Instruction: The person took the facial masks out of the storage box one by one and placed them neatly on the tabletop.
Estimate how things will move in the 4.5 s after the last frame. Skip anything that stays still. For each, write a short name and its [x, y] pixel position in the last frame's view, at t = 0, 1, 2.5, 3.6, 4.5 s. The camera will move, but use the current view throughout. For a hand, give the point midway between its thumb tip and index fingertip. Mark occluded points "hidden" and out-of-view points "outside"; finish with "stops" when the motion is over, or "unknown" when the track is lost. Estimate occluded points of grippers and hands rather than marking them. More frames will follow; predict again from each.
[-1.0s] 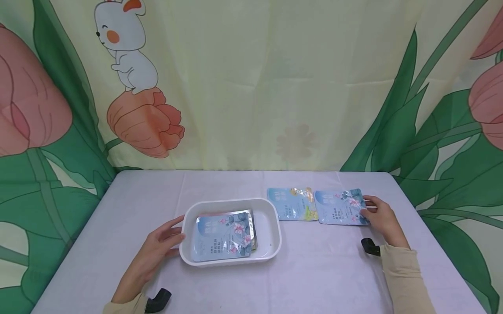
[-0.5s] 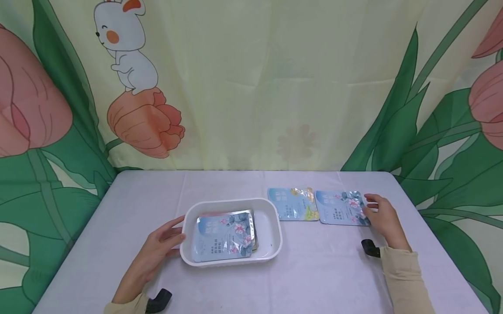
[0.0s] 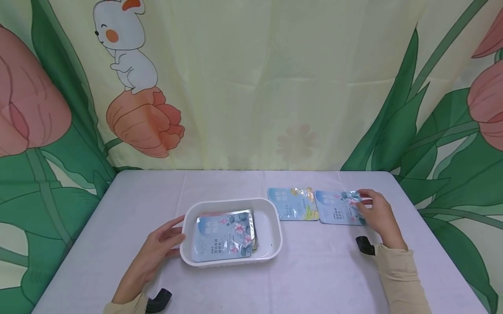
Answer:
right hand: [361, 199] [338, 194] [281, 202] [250, 218] [246, 225]

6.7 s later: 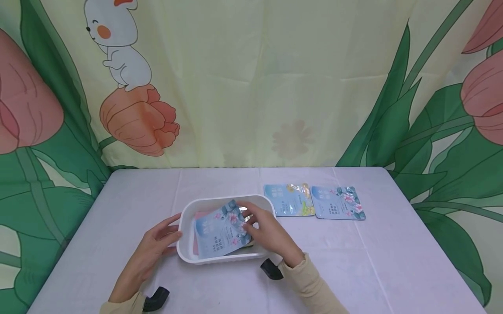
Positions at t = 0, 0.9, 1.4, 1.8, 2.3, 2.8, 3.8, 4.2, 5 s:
blue floral facial mask packet: [222, 230] [233, 223] [244, 218] [257, 212] [271, 206] [285, 204] [310, 206] [313, 210] [309, 222]
right hand: [241, 216] [253, 209] [264, 204] [278, 199] [293, 196] [309, 195] [335, 197] [337, 201] [331, 211]

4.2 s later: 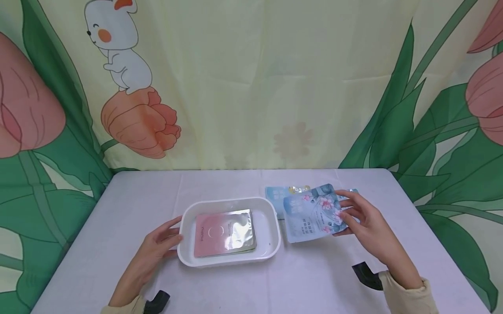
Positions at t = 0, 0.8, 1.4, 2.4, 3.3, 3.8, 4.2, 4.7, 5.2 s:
blue floral facial mask packet: [314, 214] [311, 226] [306, 229] [300, 240] stops
right hand: [340, 204] [334, 214] [331, 219] [322, 234] [314, 225] [299, 218] [284, 215] [272, 217] [260, 222]

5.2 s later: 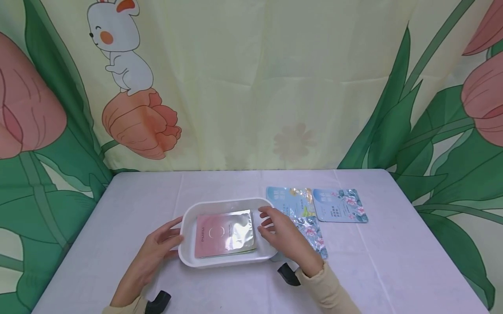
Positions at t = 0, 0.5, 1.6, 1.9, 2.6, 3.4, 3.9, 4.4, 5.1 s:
pink and silver facial mask packet: [225, 234] [225, 234] [224, 234] [222, 234] [218, 238] [222, 237] [229, 234] [240, 230] [264, 223]
right hand: [260, 222] [251, 224] [248, 228] [247, 227] [242, 227] [243, 221] [249, 218] [263, 213] [291, 209]

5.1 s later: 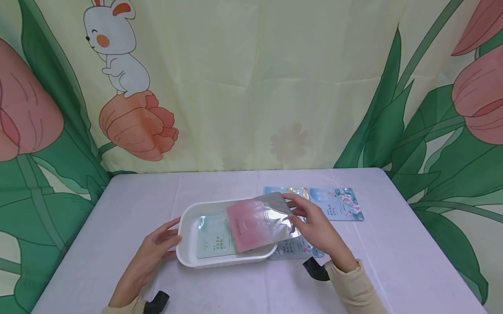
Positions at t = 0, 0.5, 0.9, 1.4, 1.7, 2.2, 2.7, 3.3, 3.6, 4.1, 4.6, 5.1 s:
pink and silver facial mask packet: [262, 222] [278, 218] [290, 213] [301, 211] [308, 208] [319, 212] [329, 217] [335, 223] [337, 227] [340, 232] [343, 236] [345, 238]
right hand: [288, 208] [305, 205] [318, 202] [330, 200] [338, 199] [349, 202] [358, 208] [364, 215] [366, 219] [369, 223] [371, 227] [373, 228]

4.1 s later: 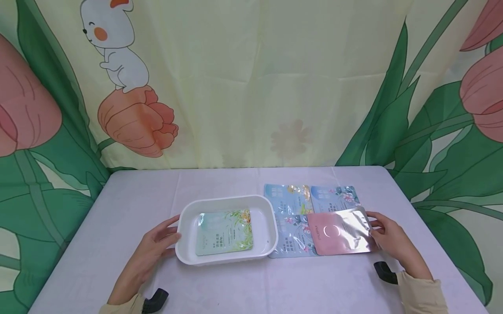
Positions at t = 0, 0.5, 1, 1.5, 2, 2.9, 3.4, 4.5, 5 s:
right hand: [371, 222] [373, 226] [375, 227] [364, 216] [338, 208] [296, 211] [279, 214] [253, 222] [247, 224]

